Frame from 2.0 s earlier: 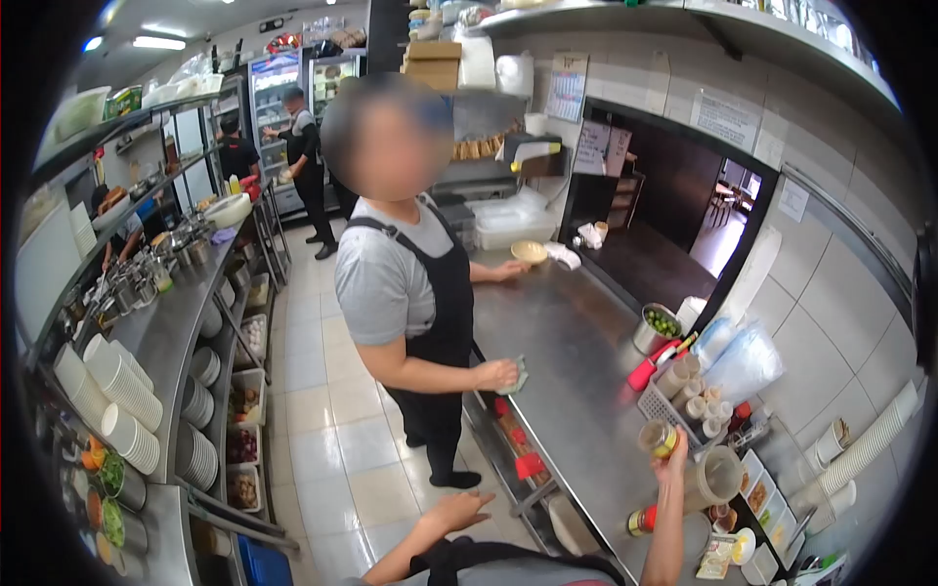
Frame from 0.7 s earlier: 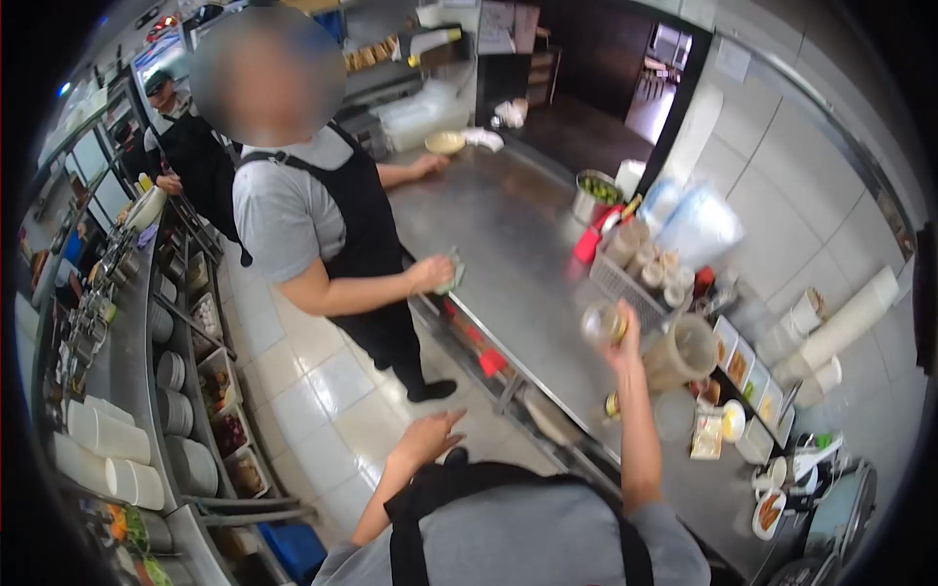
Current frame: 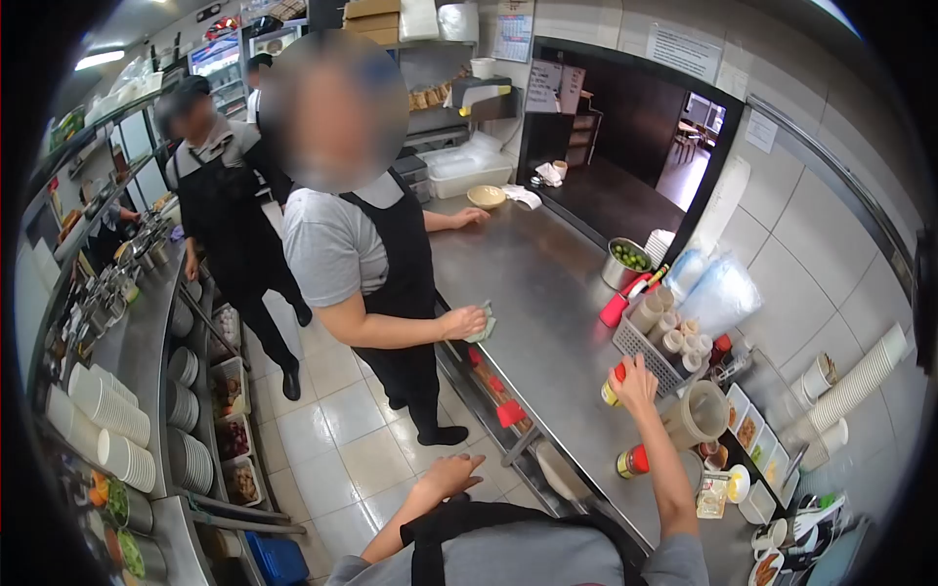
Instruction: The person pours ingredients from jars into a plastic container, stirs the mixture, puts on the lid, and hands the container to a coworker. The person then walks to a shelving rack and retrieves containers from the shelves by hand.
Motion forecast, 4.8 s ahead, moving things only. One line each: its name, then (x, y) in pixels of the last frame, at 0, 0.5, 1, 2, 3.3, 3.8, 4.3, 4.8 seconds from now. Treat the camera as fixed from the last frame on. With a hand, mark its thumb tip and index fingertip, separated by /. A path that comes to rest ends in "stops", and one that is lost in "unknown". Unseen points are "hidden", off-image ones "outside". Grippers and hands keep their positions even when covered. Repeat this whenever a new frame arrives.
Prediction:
small jar with red lid and yellow label: (616, 384) (641, 372) (651, 373) (620, 405) (631, 404) (639, 390) (647, 377) (638, 383)
left hand: (480, 481)/(481, 459) (483, 483)/(485, 461) (491, 476)/(493, 453) (551, 467)/(567, 446) unknown
right hand: (609, 373)/(621, 371) (656, 359)/(642, 366) (667, 365)/(647, 364) (635, 383)/(621, 383) (654, 380)/(634, 380) (678, 368)/(658, 364) (665, 366)/(644, 368) (657, 364)/(635, 364)

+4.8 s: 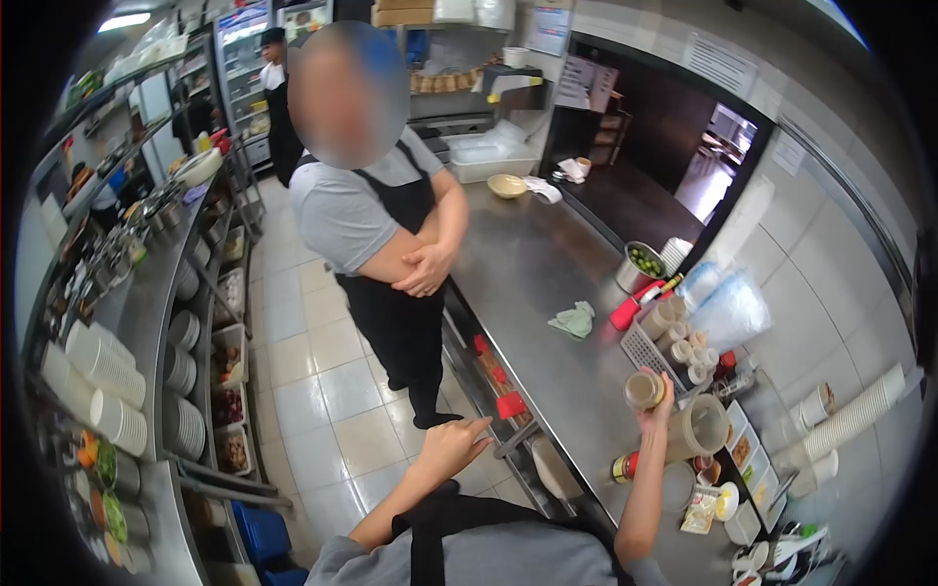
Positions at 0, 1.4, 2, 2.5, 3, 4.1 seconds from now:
small jar with red lid and yellow label: (645, 390) (643, 387) (626, 396) (609, 407) (614, 391) (635, 394)
left hand: (491, 439)/(489, 420) (412, 380)/(406, 356) (801, 412)/(875, 352) unknown
right hand: (665, 373)/(644, 370) (662, 375)/(649, 383) (644, 376)/(637, 375) (606, 396)/(624, 388) (604, 399)/(619, 383) (651, 371)/(641, 376)

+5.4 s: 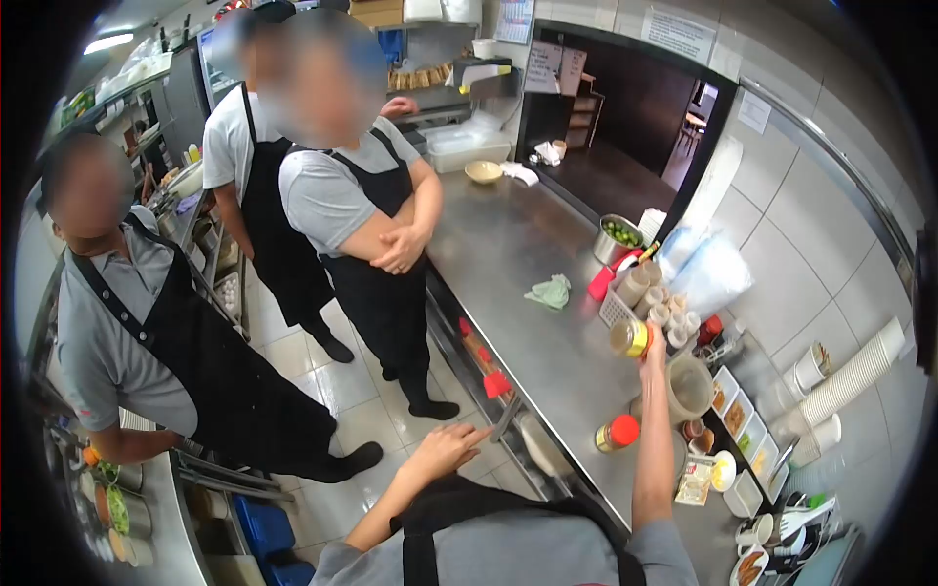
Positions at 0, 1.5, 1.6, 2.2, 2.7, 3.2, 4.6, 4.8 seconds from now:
small jar with red lid and yellow label: (630, 338) (649, 329) (646, 333) (632, 327) (619, 339) (622, 331) (609, 329) (615, 320)
left hand: (477, 457)/(490, 430) (543, 446)/(571, 410) (482, 441)/(495, 407) (451, 455)/(450, 431) (460, 457)/(462, 433) (457, 462)/(460, 441) (460, 444)/(462, 418) (466, 450)/(467, 425)
right hand: (651, 318)/(639, 322) (673, 310)/(652, 308) (665, 312)/(649, 310) (649, 305)/(635, 305) (636, 309)/(625, 312) (632, 316)/(620, 316) (621, 306)/(609, 314) (633, 302)/(621, 308)

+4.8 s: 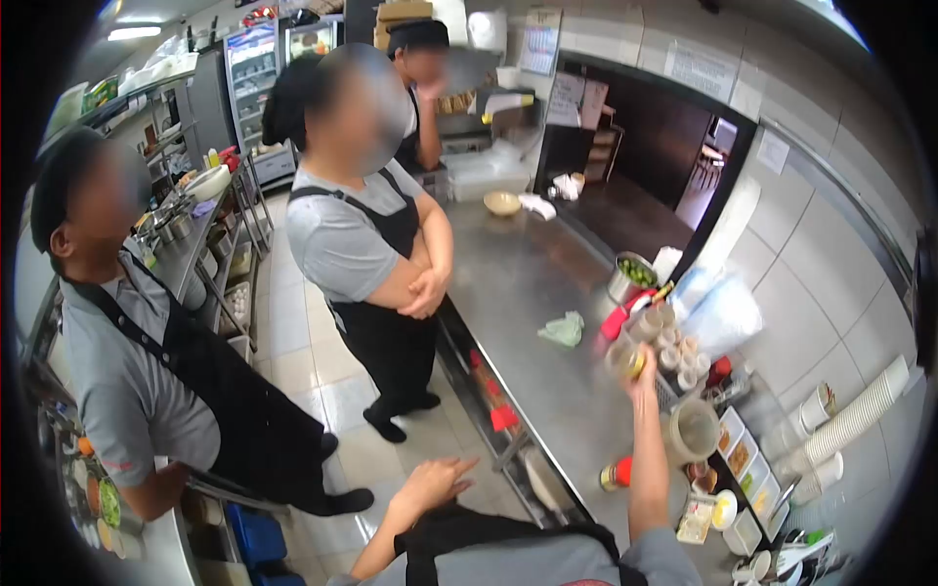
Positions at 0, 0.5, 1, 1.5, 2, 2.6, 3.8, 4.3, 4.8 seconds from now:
small jar with red lid and yellow label: (627, 360) (605, 385) (591, 382) stops
small jar with red lid and yellow label: (617, 475) (617, 475) (617, 475) (615, 474) (610, 476) (632, 456) (636, 474) (634, 453) (620, 450)
left hand: (473, 484)/(476, 461) (469, 483)/(473, 460) (472, 488)/(476, 465) (576, 494)/(598, 456) (604, 495)/(617, 464) (570, 484)/(585, 452) (688, 416)/(666, 331) (659, 527)/(691, 487) (526, 514)/(527, 490)
right hand: (646, 344)/(634, 350) (616, 358)/(608, 367) (584, 374)/(603, 361) (608, 461)/(630, 448) (605, 472)/(620, 463) (650, 438)/(638, 440) (650, 447)/(630, 452) (656, 422)/(633, 426) (637, 427)/(619, 432)

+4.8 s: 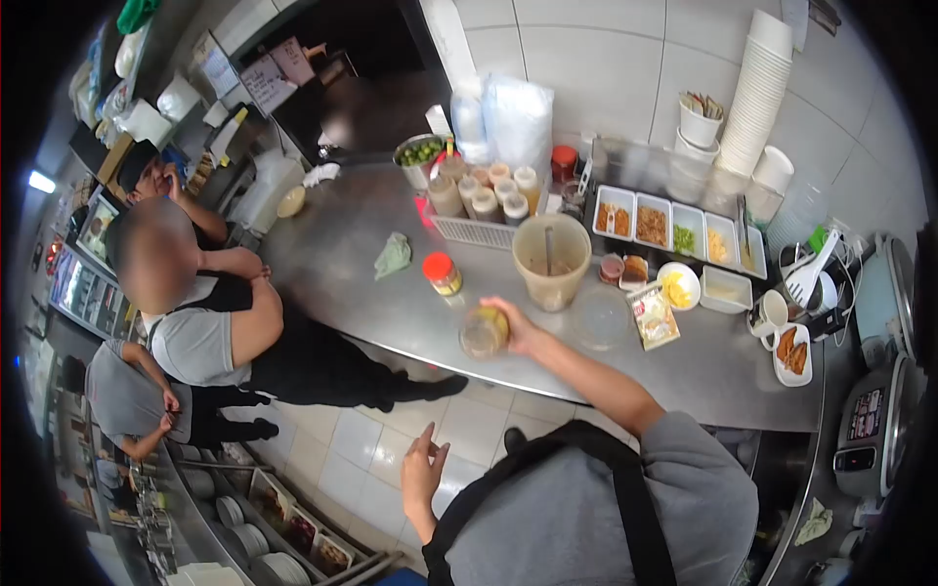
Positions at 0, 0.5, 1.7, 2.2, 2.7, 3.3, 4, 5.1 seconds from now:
small jar with red lid and yellow label: (485, 330) (446, 362) (460, 346) (459, 304) (460, 314) (449, 328) (453, 320) (460, 343)
right hand: (485, 295)/(475, 312) (451, 326)/(458, 315) (467, 338)/(467, 311) (482, 278)/(472, 291) (488, 294)/(476, 310) (467, 281)/(456, 299) (473, 284)/(465, 301) (478, 299)/(467, 316)

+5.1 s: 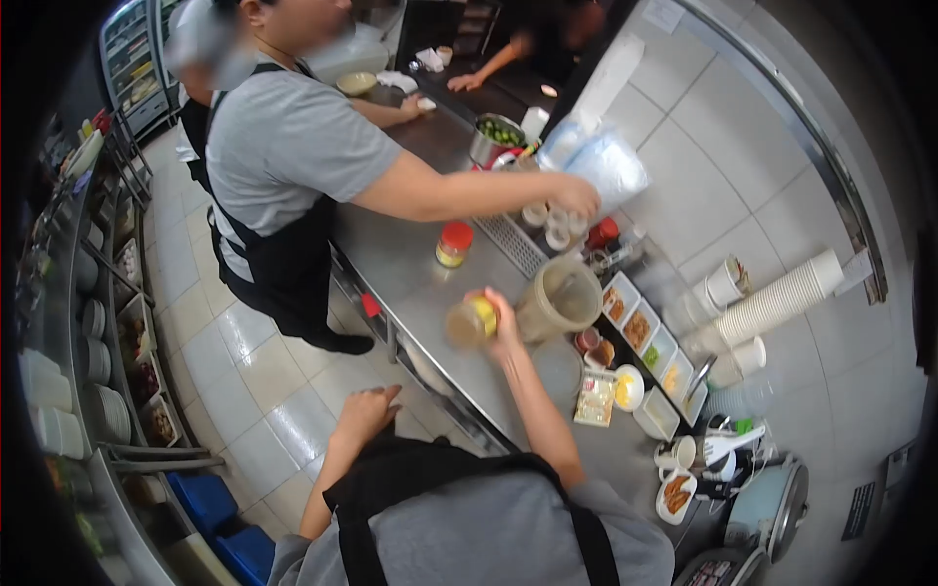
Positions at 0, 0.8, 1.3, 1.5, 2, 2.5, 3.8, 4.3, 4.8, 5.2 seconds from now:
small jar with red lid and yellow label: (473, 321) (459, 325) (455, 335) (456, 335) (456, 337) (458, 339) (459, 330) (455, 332) (450, 319) (468, 285)
left hand: (402, 406)/(400, 386) (393, 390)/(401, 360) (421, 406)/(429, 395) (384, 364)/(381, 335) (420, 399)/(427, 376) (436, 420)/(446, 414) (401, 388)/(428, 364) (200, 311)/(188, 287) (184, 338)/(167, 351) (326, 366)/(311, 348)
right hand: (490, 291)/(469, 298) (450, 314)/(465, 301) (444, 328)/(460, 312) (447, 329)/(461, 313) (447, 331)/(461, 313) (446, 331)/(460, 313) (448, 326)/(462, 308) (445, 327)/(458, 305) (459, 285)/(450, 294) (486, 273)/(472, 283)

